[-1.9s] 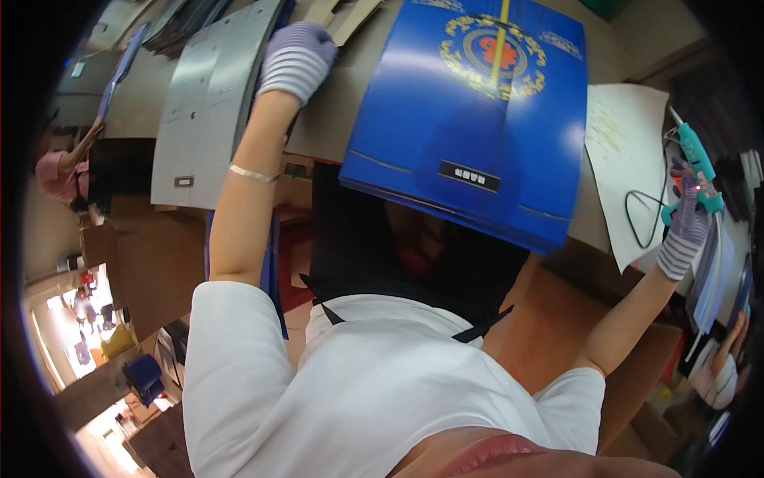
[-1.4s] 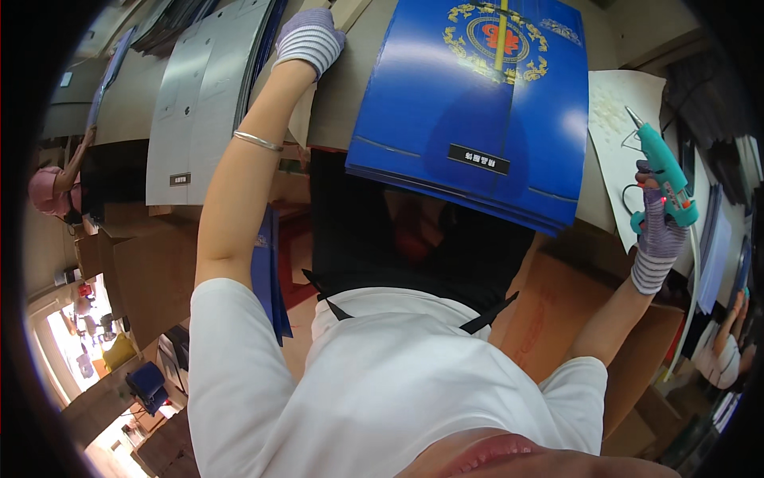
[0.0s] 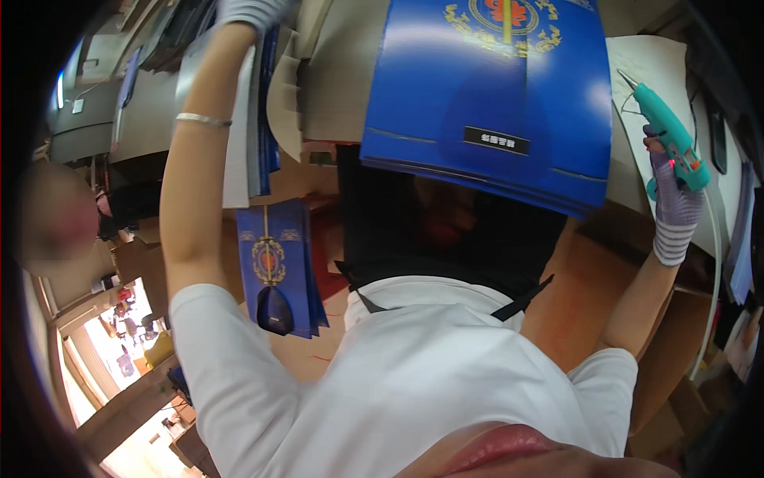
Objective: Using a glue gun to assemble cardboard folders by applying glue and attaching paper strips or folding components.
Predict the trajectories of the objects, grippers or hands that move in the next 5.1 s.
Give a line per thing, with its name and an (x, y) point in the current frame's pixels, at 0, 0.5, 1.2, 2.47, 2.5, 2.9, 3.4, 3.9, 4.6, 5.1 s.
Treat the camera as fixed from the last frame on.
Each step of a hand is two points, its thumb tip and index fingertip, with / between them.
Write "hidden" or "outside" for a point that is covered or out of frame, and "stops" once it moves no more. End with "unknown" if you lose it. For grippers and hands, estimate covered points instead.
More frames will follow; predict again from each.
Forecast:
teal hot glue gun: (668, 131) (652, 127) (649, 132) (521, 156) (520, 154) (546, 151) (572, 149) (572, 149) (592, 147) (594, 132)
curved navy and tan paper strip: hidden hidden (312, 25) (482, 90) (480, 91) (479, 94) (472, 95) (477, 90) (503, 83) (498, 87)
left hand: outside (326, 36)/(305, 35) (300, 43)/(300, 39) (410, 131)/(430, 110) (409, 130)/(430, 110) (406, 124)/(428, 107) (409, 124)/(426, 109) (435, 127)/(449, 101) (489, 142)/(482, 92) (434, 123)/(440, 104)
right hand: (653, 147)/(660, 130) (639, 150)/(648, 131) (637, 156)/(646, 133) (505, 177)/(532, 162) (502, 178)/(530, 164) (520, 172)/(542, 148) (548, 164)/(568, 147) (546, 167)/(568, 148) (560, 164)/(587, 149) (564, 147)/(586, 144)

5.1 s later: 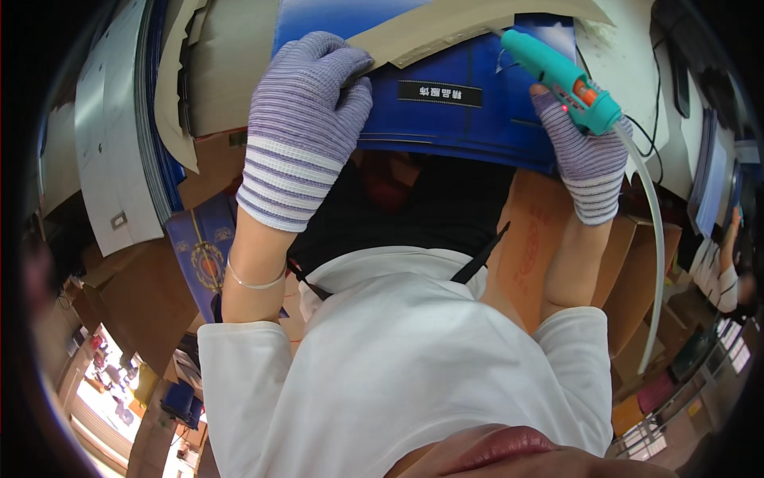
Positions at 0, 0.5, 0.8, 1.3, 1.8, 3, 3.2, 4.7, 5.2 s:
teal hot glue gun: (557, 75) (550, 75) (587, 72) (574, 73) (555, 58) (677, 64) (654, 45) (657, 51) (657, 51)
curved navy and tan paper strip: (436, 27) (434, 26) (438, 25) (477, 12) (477, 12) (459, 11) (450, 65) (432, 134) (422, 133)
left hand: (357, 81)/(362, 56) (354, 82)/(359, 60) (353, 82)/(358, 59) (445, 93)/(449, 23) (627, 175)/(656, 145) (279, 78)/(293, 51) (310, 72)/(325, 53) (336, 141)/(366, 123) (352, 152)/(374, 121)
right hand: (523, 93)/(546, 87) (512, 99)/(538, 87) (557, 90)/(568, 74) (540, 91)/(563, 81) (552, 89)/(577, 70) (659, 67)/(654, 67) (636, 46)/(645, 70) (530, 146)/(514, 135) (493, 148)/(472, 131)

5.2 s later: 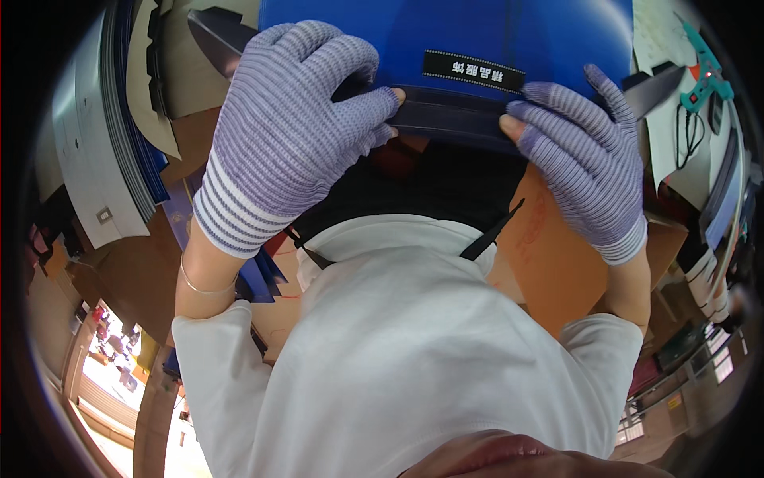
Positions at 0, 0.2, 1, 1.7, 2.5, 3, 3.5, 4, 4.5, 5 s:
teal hot glue gun: (707, 67) (707, 67) (707, 67) (707, 67) (707, 67) (707, 67) (707, 67) (701, 53) (469, 106) (464, 127)
curved navy and tan paper strip: (451, 118) (412, 114) (462, 120) (461, 116) (461, 105) (457, 94) (422, 120) (443, 140) (427, 151) (427, 156)
left hand: (361, 130)/(390, 95) (359, 130)/(383, 92) (366, 134)/(377, 89) (309, 43)/(357, 26) outside outside outside outside outside outside
right hand: (530, 143)/(511, 122) (491, 138)/(460, 114) (566, 140)/(545, 121) (606, 85)/(598, 59) (547, 14)/(565, 4) outside outside (690, 54)/(689, 54) (453, 144)/(479, 98) (448, 164)/(483, 105)

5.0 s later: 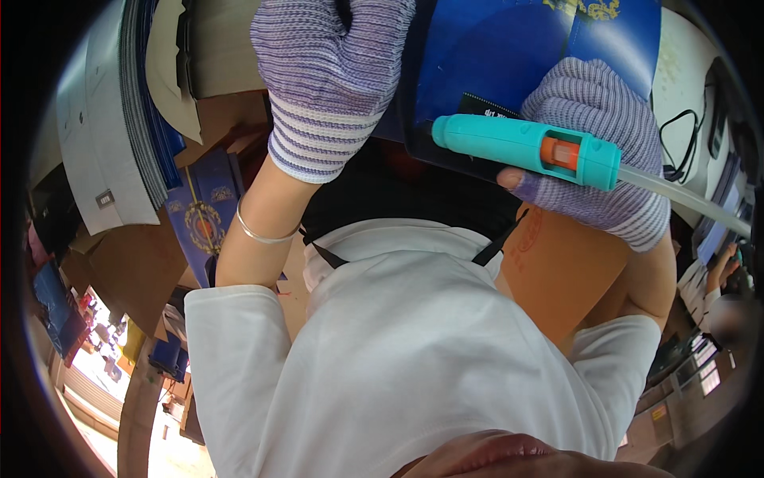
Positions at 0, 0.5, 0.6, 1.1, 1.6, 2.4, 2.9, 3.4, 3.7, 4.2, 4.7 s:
teal hot glue gun: (525, 147) (559, 86) (577, 107) (575, 106) (579, 103) (617, 75) (616, 74) (615, 76) (622, 78) (627, 72) (657, 85)
curved navy and tan paper strip: (466, 165) (483, 161) stops
left hand: outside (681, 143)/(687, 110) (708, 183)/(717, 156) (723, 210)/(732, 190) (720, 211)/(729, 191) (709, 214)/(719, 194) (706, 218)/(717, 198) (704, 227)/(716, 206) (704, 228)/(717, 208) (697, 235)/(711, 212) (332, 42)/outside
right hand: (491, 176)/(526, 124) (587, 122)/(612, 100) (607, 126)/(630, 107) (616, 118)/(634, 104) (613, 115)/(633, 99) (604, 108)/(626, 95) (600, 103)/(622, 89) (604, 106)/(625, 91) (604, 102)/(626, 86) (613, 109)/(633, 93) (648, 89)/(648, 78)

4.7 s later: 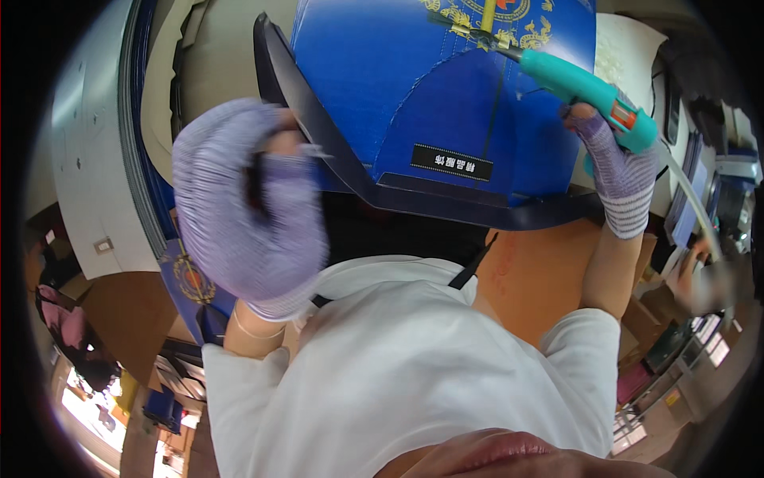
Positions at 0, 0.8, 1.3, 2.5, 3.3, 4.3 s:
teal hot glue gun: (587, 96) (545, 84) (575, 74) (571, 68) (579, 96) (590, 139)
left hand: (296, 125)/(281, 91) (364, 139)/(357, 86) (390, 143)/(406, 85) (411, 105)/(440, 69) (420, 97)/(442, 71) (418, 93)/(448, 72)
right hand: (574, 104)/(578, 91) (515, 104)/(535, 94) (553, 87)/(554, 82) (556, 83)/(554, 83) (552, 108)/(574, 99) (565, 139)/(585, 131)

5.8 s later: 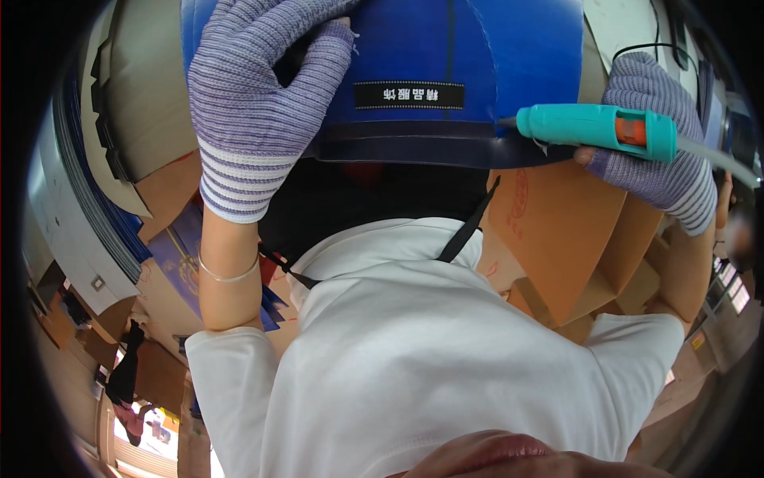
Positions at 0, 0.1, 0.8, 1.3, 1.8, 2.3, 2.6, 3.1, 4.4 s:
teal hot glue gun: (594, 128) (592, 129) outside (605, 83) (677, 25) (673, 38) stops
curved navy and tan paper strip: (408, 146) (409, 145) (411, 150) (409, 152) (413, 145) (420, 150) (414, 150) (436, 152) (400, 121)
left hand: (341, 37)/outside (338, 33)/outside (333, 37)/outside (342, 32)/outside (325, 32)/outside (322, 31)/outside (325, 37)/outside (381, 40)/(398, 6) (332, 26)/outside
right hand: (557, 164)/(543, 126) (560, 170)/(545, 130) (550, 29)/(563, 2) (581, 105)/(594, 74) (679, 30)/(669, 17) (585, 178)/(590, 134) (555, 141)/(543, 101) (581, 174)/(564, 141) (573, 87)/(573, 49)

